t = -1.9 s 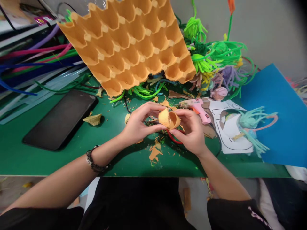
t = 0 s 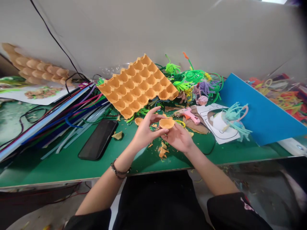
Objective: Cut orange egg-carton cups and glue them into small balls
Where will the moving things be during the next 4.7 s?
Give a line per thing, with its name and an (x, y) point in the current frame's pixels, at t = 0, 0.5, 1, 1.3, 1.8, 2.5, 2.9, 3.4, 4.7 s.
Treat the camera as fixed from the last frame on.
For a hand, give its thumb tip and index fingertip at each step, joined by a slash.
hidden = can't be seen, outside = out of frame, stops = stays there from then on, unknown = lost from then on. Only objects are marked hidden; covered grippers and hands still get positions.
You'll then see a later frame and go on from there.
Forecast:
orange egg-carton cup: (166, 123) (155, 116) (147, 113) (149, 111) (153, 111) (156, 113) (156, 114) (155, 114) (151, 114)
scissors with red and yellow handles: (177, 125) (171, 130) (175, 123) (177, 122) (169, 127) (170, 128) (172, 130) (174, 128) (173, 127)
left hand: (168, 130)/(162, 107) (159, 123)/(149, 105) (150, 113)/(144, 104) (154, 116)/(141, 102) (157, 117)/(148, 104) (160, 119)/(153, 108) (160, 120)/(151, 109) (159, 119)/(149, 109) (159, 117)/(146, 107)
right hand: (171, 120)/(161, 122) (180, 134)/(178, 131) (179, 128)/(179, 125) (174, 127)/(173, 124) (162, 131)/(164, 129) (164, 133)/(173, 132) (163, 128)/(171, 135) (168, 128)/(170, 132) (165, 131)/(173, 134)

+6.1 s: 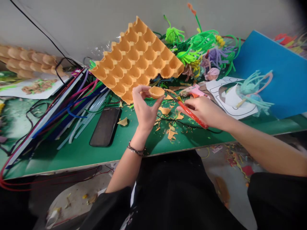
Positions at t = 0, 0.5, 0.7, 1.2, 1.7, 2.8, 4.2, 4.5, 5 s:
orange egg-carton cup: (156, 93) (160, 94) (157, 92) (161, 93) (165, 96) (166, 95) (164, 99) (163, 99) (161, 100)
scissors with red and yellow handles: (185, 108) (188, 95) (186, 101) (184, 108) (178, 107) (181, 106) stops
left hand: (166, 96)/(150, 88) (167, 98)/(154, 88) (160, 95)/(154, 87) (158, 95)/(159, 90) (160, 91)/(166, 94) (165, 94)/(163, 95) (158, 91)/(164, 95) (156, 91)/(164, 96) (154, 93)/(164, 101)
right hand: (174, 107)/(189, 115) (178, 99)/(188, 106) (177, 106)/(185, 108) (176, 112)/(183, 112) (171, 112)/(184, 108) (173, 115)/(186, 107) (173, 116)/(185, 107) (174, 113)/(185, 108) (174, 113)/(184, 108)

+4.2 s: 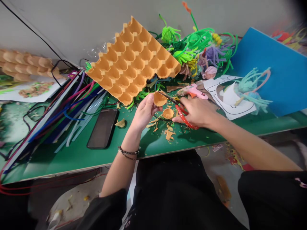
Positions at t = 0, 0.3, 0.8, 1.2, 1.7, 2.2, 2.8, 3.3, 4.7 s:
orange egg-carton cup: (160, 99) (159, 99) (158, 101) (160, 103) (158, 101) (159, 101) (160, 102) (160, 103) (159, 107)
left hand: (153, 92)/(160, 95) (152, 92)/(161, 97) (150, 93)/(160, 101) (153, 94)/(163, 102) (158, 103)/(158, 105) (160, 104)/(159, 107) (159, 104)/(161, 105) (159, 105)/(163, 102) (155, 105)/(157, 109)
right hand: (170, 116)/(182, 107) (171, 113)/(182, 108) (171, 114)/(182, 108) (170, 114)/(184, 112) (166, 116)/(179, 109) (169, 110)/(180, 111) (169, 116)/(180, 108) (170, 116)/(181, 106) (168, 120)/(180, 112)

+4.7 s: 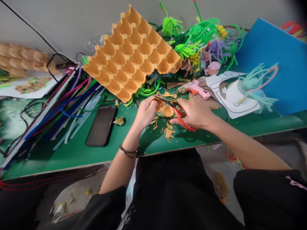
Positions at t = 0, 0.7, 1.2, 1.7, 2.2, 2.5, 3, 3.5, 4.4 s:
orange egg-carton cup: (159, 104) (157, 99) (157, 97) (156, 97) (155, 105) (157, 98) (155, 96) stops
scissors with red and yellow handles: (176, 110) (178, 108) (174, 106) (183, 100) (180, 96) (177, 89) (180, 94) (184, 91) (177, 96)
left hand: (154, 102)/(157, 107) (152, 88)/(157, 103) (159, 95)/(159, 98) (158, 92)/(159, 98) (156, 105)/(156, 95) (164, 100)/(161, 92) (168, 95)/(167, 103) (177, 102)/(175, 105) (169, 98)/(172, 100)
right hand: (168, 118)/(180, 109) (168, 116)/(179, 108) (166, 113)/(179, 105) (173, 102)/(185, 108) (183, 86)/(165, 102) (173, 83)/(166, 97) (179, 86)/(182, 101) (187, 83)/(185, 101) (168, 99)/(170, 106)

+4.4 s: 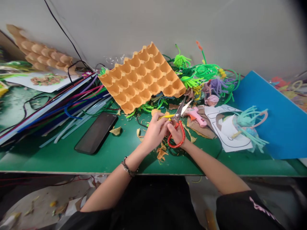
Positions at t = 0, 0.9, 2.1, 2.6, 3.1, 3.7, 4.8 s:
orange egg-carton cup: hidden (163, 134) (159, 124) (160, 125) (160, 126) stops
scissors with red and yellow handles: (176, 121) (186, 114) (170, 113) stops
left hand: (168, 121)/(171, 122) (167, 140)/(169, 128) (164, 131)/(165, 118) (166, 131)/(165, 121) (165, 132)/(165, 119) (167, 136)/(168, 122) (166, 134)/(168, 122)
right hand: (167, 122)/(167, 127) (182, 110)/(179, 117) (160, 129)/(160, 130) (164, 125)/(163, 131) (172, 118)/(170, 119) (166, 127)/(166, 132) (171, 120)/(171, 128)

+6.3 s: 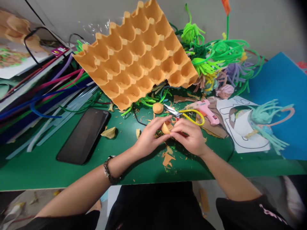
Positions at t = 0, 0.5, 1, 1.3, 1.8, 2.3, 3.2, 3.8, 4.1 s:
orange egg-carton cup: (166, 128) (167, 128) (169, 130) (170, 133) (169, 128) (170, 129) (172, 132) stops
left hand: (171, 135)/(174, 117) (172, 136)/(173, 121) (171, 136)/(178, 122) (174, 141)/(181, 122) (168, 134)/(171, 117) (169, 136)/(172, 120) (169, 134)/(166, 129) (168, 132)/(166, 129) (168, 131)/(165, 130)
right hand: (171, 134)/(172, 136) (172, 132)/(175, 136) (179, 120)/(179, 117) (173, 127)/(173, 125) (182, 119)/(179, 125) (175, 125)/(174, 128) (176, 125)/(179, 128) (171, 131)/(171, 130) (176, 127)/(177, 133)

